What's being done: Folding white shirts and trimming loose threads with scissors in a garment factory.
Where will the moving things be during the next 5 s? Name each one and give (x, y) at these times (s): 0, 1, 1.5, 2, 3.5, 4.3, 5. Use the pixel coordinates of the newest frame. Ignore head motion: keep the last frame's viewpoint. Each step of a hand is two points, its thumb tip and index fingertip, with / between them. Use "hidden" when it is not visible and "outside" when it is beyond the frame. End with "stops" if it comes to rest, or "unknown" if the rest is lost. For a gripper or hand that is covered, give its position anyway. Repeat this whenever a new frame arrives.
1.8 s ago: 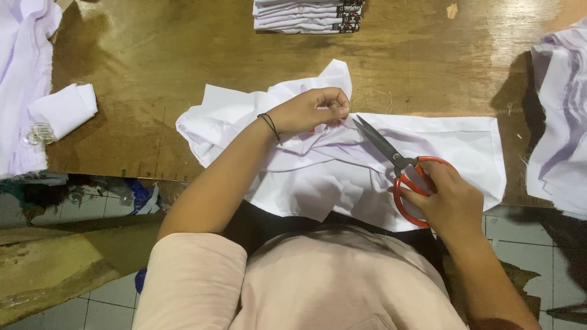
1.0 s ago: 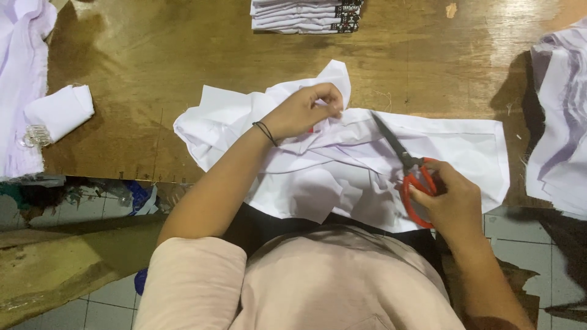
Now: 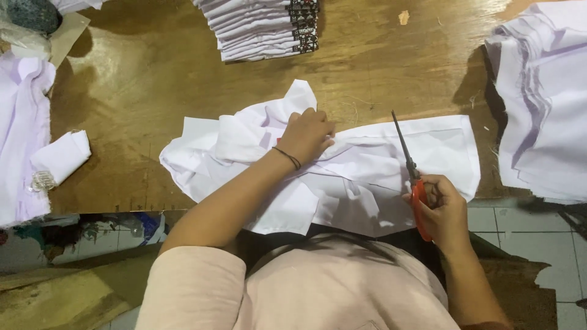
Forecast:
red-handled scissors: (412, 171) (406, 172) (402, 171) (397, 170) (369, 174) (406, 177) (420, 177)
left hand: (332, 142)/(330, 138) (351, 125)/(347, 133) (352, 124)/(350, 131) (353, 128)/(353, 132) (338, 117)/(340, 123) (337, 87)/(337, 89) (374, 128)/(374, 119)
right hand: (402, 196)/(416, 183) (405, 200)/(425, 179) (402, 195)/(420, 176) (402, 192)/(417, 178) (373, 194)/(385, 181) (400, 200)/(411, 186) (408, 200)/(422, 187)

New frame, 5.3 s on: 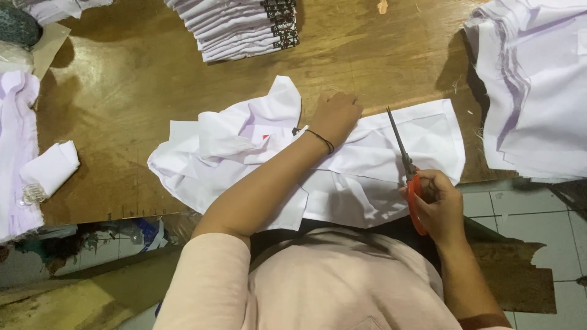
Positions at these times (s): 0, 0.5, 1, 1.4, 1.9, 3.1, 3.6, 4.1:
red-handled scissors: (408, 167) (409, 165) (419, 164) (413, 162) (410, 161) (382, 157) (385, 159) (430, 158)
left hand: (352, 122)/(355, 114) (365, 115)/(364, 120) (380, 114)/(384, 113) (376, 117)/(381, 117) (371, 118)/(376, 120) (358, 96)/(362, 98) (356, 89)/(360, 90) (335, 84)/(336, 64)
right hand: (399, 190)/(411, 177) (404, 190)/(415, 176) (415, 189)/(437, 174) (412, 186)/(431, 172) (407, 184)/(427, 171) (383, 179)/(400, 166) (386, 181)/(400, 169) (425, 183)/(437, 170)

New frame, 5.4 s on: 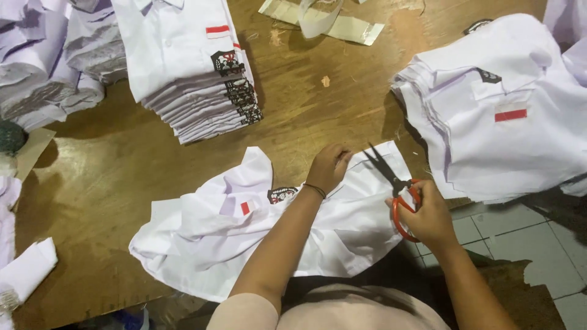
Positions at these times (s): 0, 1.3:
red-handled scissors: (398, 186) (371, 188)
white shirt with red patch: (280, 225) (258, 228)
left hand: (352, 156)/(350, 154) (328, 147)/(330, 149)
right hand: (396, 205)/(412, 192) (366, 206)/(385, 194)

